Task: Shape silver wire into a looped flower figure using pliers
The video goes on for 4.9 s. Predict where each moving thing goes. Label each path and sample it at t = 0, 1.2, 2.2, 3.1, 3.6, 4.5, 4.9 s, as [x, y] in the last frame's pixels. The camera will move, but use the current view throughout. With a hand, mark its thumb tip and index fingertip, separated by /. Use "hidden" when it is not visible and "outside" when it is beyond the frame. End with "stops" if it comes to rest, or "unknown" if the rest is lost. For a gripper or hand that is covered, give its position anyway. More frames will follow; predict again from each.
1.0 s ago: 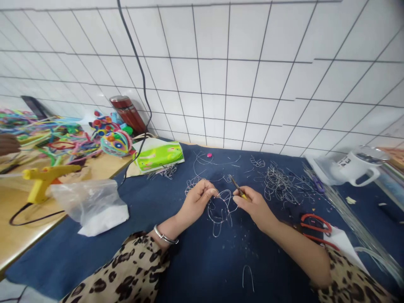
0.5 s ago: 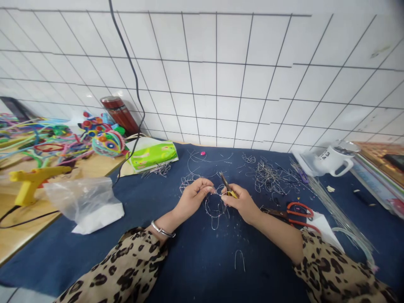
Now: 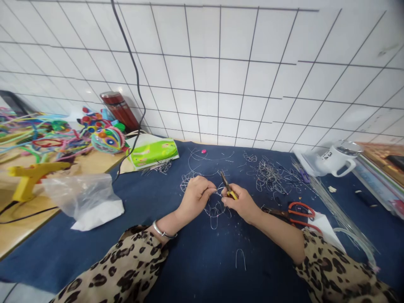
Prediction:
yellow-handled pliers: [229, 189] [226, 189] [227, 192] [225, 192] [231, 192] [244, 200] [248, 205]
silver wire flower: [215, 206] [210, 199] [212, 200] [213, 200] [212, 201] [213, 204] [213, 204]
left hand: [214, 188]/[216, 191] [207, 180]/[209, 183] [208, 182]/[210, 185] [210, 185]/[211, 188] stops
right hand: [224, 199]/[225, 194] [225, 194]/[226, 187] [228, 196]/[231, 194] [229, 197]/[233, 197] [233, 197]/[237, 195] [244, 208]/[245, 206] [246, 214]/[244, 209]

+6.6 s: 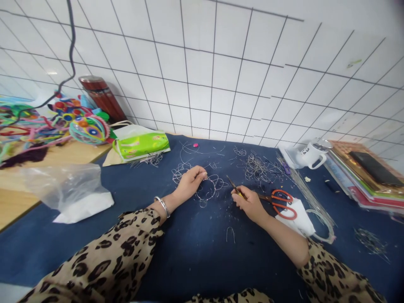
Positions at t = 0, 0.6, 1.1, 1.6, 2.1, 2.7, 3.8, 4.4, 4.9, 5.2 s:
yellow-handled pliers: [237, 190] [233, 214] [233, 199] [225, 180] [225, 182] [252, 161] [225, 228] [235, 203] [226, 170] [228, 172]
silver wire flower: [208, 189] [207, 192] [193, 182] [205, 198] [208, 202] [210, 202] [209, 200] [210, 197] stops
U-shaped wire piece: [230, 234] [230, 234] [230, 234] [230, 234] [230, 234] [230, 234] [229, 240] [230, 215] [215, 181] [216, 182]
left hand: [204, 173]/[207, 177] [202, 176]/[203, 178] [188, 162]/[190, 165] [205, 179]/[205, 182] [208, 182]/[208, 186] [209, 186]/[208, 187] [206, 183]/[206, 185] [206, 181]/[206, 185] [208, 183]/[209, 181] [210, 186]/[213, 184]
right hand: [235, 196]/[233, 195] [232, 224]/[229, 215] [231, 205]/[231, 199] [224, 187]/[226, 180] [227, 186]/[225, 182] [251, 166]/[250, 161] [230, 233]/[226, 227] [236, 210]/[231, 206] [222, 178]/[222, 174] [222, 178]/[223, 174]

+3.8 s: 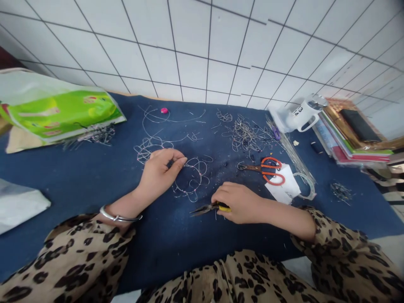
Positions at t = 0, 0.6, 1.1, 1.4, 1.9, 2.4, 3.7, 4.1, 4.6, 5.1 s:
yellow-handled pliers: [213, 207] [223, 181] [209, 141] [212, 143] [209, 151] [209, 157] [212, 158] [210, 151] [208, 150] [206, 152]
silver wire flower: [191, 178] [191, 176] [191, 176] [192, 177] [190, 179] [198, 181] [199, 183] [194, 178] [189, 177] [187, 179]
U-shaped wire piece: [219, 215] [218, 193] [196, 155] [196, 156] [195, 161] hidden hidden hidden hidden hidden
left hand: [184, 160]/[185, 161] [184, 157]/[184, 162] [186, 159]/[188, 157] [189, 163]/[192, 160] [188, 163]/[191, 164] [192, 167]/[195, 175] [193, 170]/[195, 179] [179, 156]/[182, 159] [176, 154]/[179, 160] [175, 155]/[176, 162]
right hand: [219, 211]/[214, 206] [225, 189]/[219, 185] [203, 151]/[204, 146] [204, 152]/[205, 146] [201, 164]/[202, 157] [202, 168]/[200, 163] [203, 168]/[202, 159] [208, 153]/[202, 156] [206, 157]/[205, 151] [205, 159]/[204, 153]

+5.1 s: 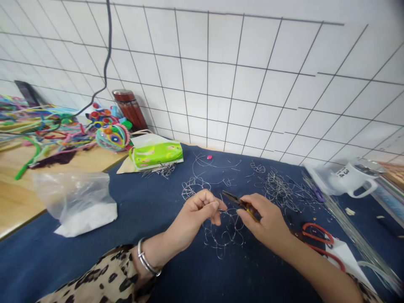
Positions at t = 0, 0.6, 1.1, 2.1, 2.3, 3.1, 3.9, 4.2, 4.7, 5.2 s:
yellow-handled pliers: [243, 205] [241, 213] [247, 217] [239, 222] [241, 222] [230, 234] stops
silver wire flower: [223, 229] [225, 239] [229, 250] [223, 245] [219, 242] [216, 233] stops
left hand: [219, 202]/[217, 209] [230, 220]/[228, 225] [231, 233]/[231, 230] [225, 222]/[225, 227] [221, 217]/[219, 223] [209, 207]/[215, 207] [211, 211]/[217, 210] stops
right hand: [241, 211]/[240, 204] [233, 223]/[234, 218] [237, 226]/[240, 222] [231, 231]/[232, 227] [232, 231]/[233, 226] [235, 232]/[226, 245] [235, 231]/[227, 245] [235, 232]/[227, 244] [234, 232]/[228, 246] [233, 231]/[230, 246]

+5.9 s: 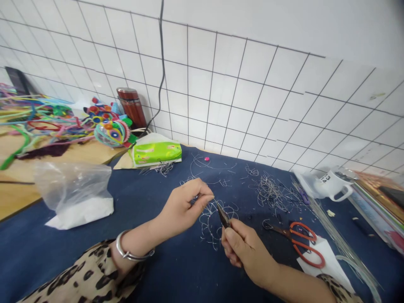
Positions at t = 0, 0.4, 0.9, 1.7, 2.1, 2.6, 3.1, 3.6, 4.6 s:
left hand: [210, 196]/[210, 200] [209, 195]/[206, 200] [208, 196]/[206, 201] [207, 194]/[209, 193] [209, 203]/[214, 202] [211, 205]/[217, 204] [208, 204]/[214, 205] [205, 199]/[209, 197] [210, 207]/[214, 206]

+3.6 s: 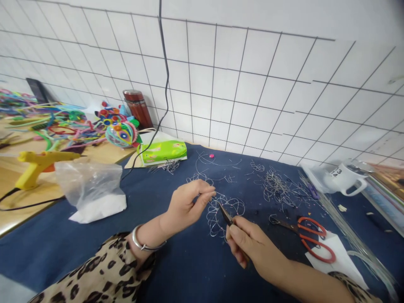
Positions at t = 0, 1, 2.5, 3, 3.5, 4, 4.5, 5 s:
yellow-handled pliers: [230, 221] [230, 221] [230, 217] [226, 219] [228, 219] [230, 223] [232, 227] [241, 208]
left hand: [210, 194]/[214, 192] [215, 202]/[219, 201] [217, 198]/[212, 202] [219, 202]/[213, 206] [218, 202]/[213, 207] [218, 209]/[218, 215] [217, 213]/[221, 220] [218, 195]/[217, 201]
right hand: [231, 225]/[230, 242] [231, 223]/[232, 241] [235, 224]/[238, 215] [235, 224]/[236, 214] [234, 224]/[237, 218] [232, 228]/[239, 229] [232, 233]/[238, 233] [248, 212]/[248, 204]

